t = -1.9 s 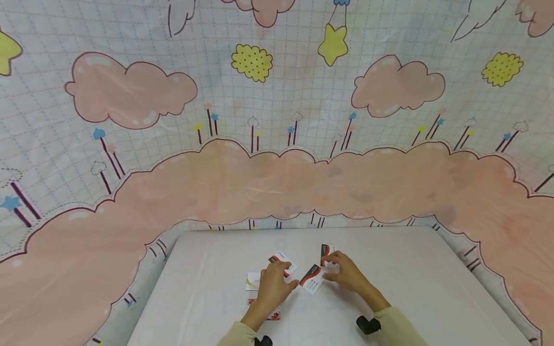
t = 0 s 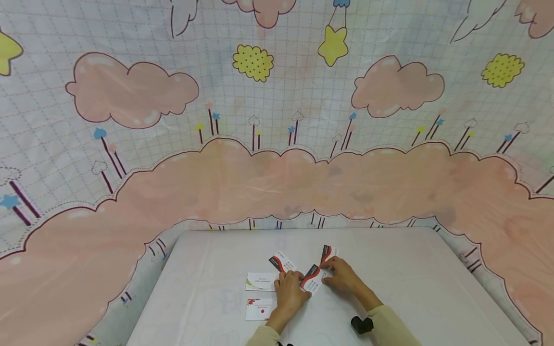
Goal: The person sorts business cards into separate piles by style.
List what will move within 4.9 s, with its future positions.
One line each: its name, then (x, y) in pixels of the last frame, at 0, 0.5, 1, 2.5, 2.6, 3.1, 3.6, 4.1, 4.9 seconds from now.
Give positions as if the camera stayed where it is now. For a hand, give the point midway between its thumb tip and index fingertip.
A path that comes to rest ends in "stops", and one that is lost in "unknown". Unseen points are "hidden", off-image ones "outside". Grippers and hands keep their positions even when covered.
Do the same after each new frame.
white business card with red and black wave: (313, 279) (313, 279) (316, 269) (309, 273) (309, 274) (308, 277) (305, 283) (305, 289) (305, 293)
left hand: (301, 286) (303, 282) (303, 274) (294, 276) (293, 276) (291, 279) (290, 284) (287, 289) (287, 295)
right hand: (316, 274) (316, 274) (318, 270) (313, 272) (313, 273) (312, 276) (311, 284) (309, 288) (309, 293)

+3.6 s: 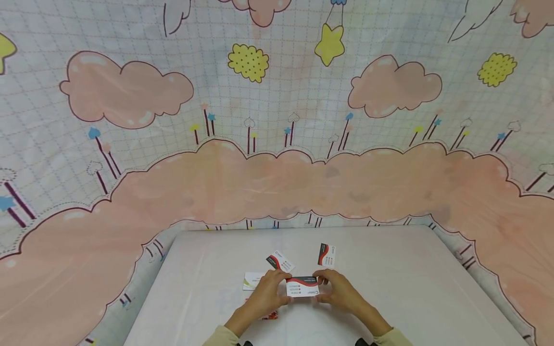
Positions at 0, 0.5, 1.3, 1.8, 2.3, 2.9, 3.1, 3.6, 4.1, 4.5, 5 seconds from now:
white business card with red and black wave: (302, 286) (301, 292) (302, 297) (300, 294) (301, 293) (298, 297) stops
left hand: (286, 287) (284, 293) (284, 299) (283, 294) (285, 290) (272, 278) (269, 274) (264, 266) (259, 259) stops
right hand: (308, 287) (306, 292) (307, 296) (305, 294) (307, 292) (305, 279) (303, 275) (297, 265) (290, 263) (285, 264) (282, 265)

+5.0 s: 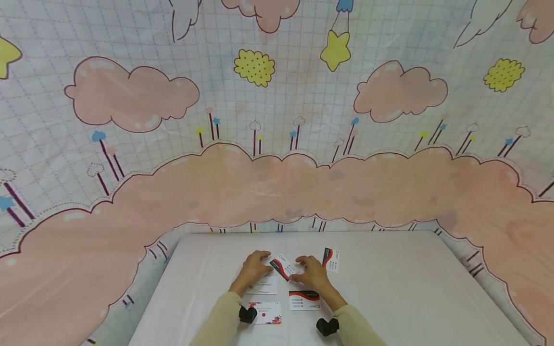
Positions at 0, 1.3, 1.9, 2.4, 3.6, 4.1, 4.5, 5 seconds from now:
white business card with red and black wave: (284, 267) (284, 268) (284, 268) (283, 267) (287, 266) (290, 267) (292, 272) (297, 281)
left hand: (266, 261) (268, 264) (269, 265) (269, 266) (271, 266) (272, 268) (275, 270) (278, 278)
right hand: (287, 269) (286, 273) (286, 273) (285, 274) (290, 272) (293, 275) (297, 278) (302, 284)

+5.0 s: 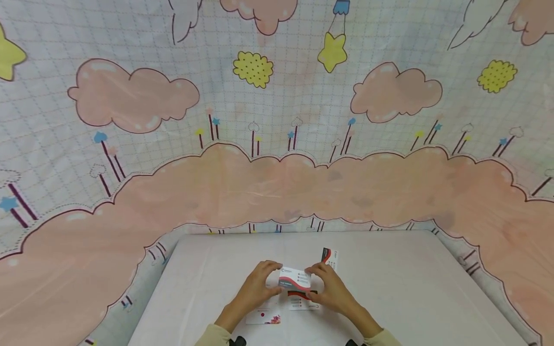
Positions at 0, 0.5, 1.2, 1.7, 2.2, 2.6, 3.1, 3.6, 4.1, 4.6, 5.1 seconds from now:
white business card with red and black wave: (295, 280) (301, 287) (303, 293) (303, 297) (304, 299) (305, 301) (304, 300) (309, 303) stops
left hand: (277, 277) (282, 285) (284, 295) (285, 299) (285, 302) (284, 303) (284, 299) (289, 292) (303, 280) (311, 266) (314, 265)
right hand: (300, 283) (308, 290) (310, 296) (310, 299) (309, 301) (309, 301) (310, 299) (319, 286) (327, 270) (332, 254) (334, 252)

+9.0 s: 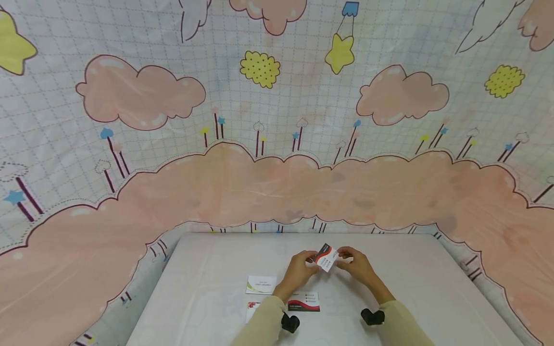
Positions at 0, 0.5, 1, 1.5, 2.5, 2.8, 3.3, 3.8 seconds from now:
white business card with red and black wave: (325, 258) (323, 257) (317, 258) (314, 262) (311, 278) (311, 282) (309, 292) (306, 296)
left hand: (313, 261) (312, 259) (307, 264) (303, 267) (295, 280) (293, 283) (291, 293) (288, 298)
right hand: (331, 257) (329, 258) (323, 260) (320, 261) (317, 279) (316, 282) (315, 293) (312, 297)

